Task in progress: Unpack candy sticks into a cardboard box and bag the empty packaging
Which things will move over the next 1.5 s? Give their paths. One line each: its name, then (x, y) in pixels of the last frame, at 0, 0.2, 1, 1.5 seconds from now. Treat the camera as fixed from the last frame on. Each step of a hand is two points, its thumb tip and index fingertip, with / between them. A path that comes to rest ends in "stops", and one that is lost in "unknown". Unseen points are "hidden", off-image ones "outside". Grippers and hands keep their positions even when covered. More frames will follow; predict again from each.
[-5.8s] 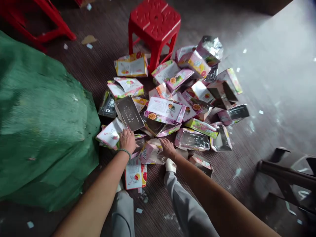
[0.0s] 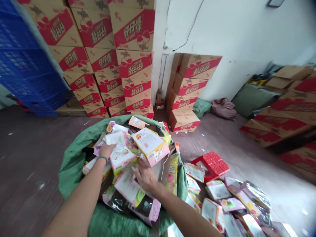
white candy carton with pink and green edges: (117, 138) (114, 138) (113, 150) (117, 151)
white, yellow and pink candy carton: (150, 145) (150, 145) (135, 144) (138, 148)
flattened pink and green candy carton: (130, 186) (127, 184) (128, 197) (128, 197)
left hand: (116, 143)/(113, 144) (112, 143)/(110, 144) (119, 157)/(114, 148) (124, 156)/(119, 155)
right hand: (134, 171)/(132, 170) (127, 192)/(123, 182) (133, 160)/(133, 153) (133, 161)/(135, 155)

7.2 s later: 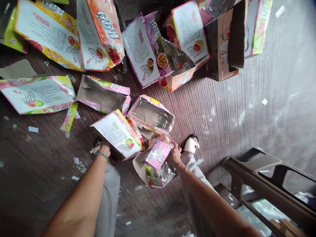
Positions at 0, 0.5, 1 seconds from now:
white candy carton with fruit print: hidden (113, 145) (88, 115)
bunch of torn pink candy cartons: (156, 161) (152, 190) (146, 130)
right hand: (165, 150)/(166, 148) (156, 180)/(158, 183) (150, 120)/(154, 111)

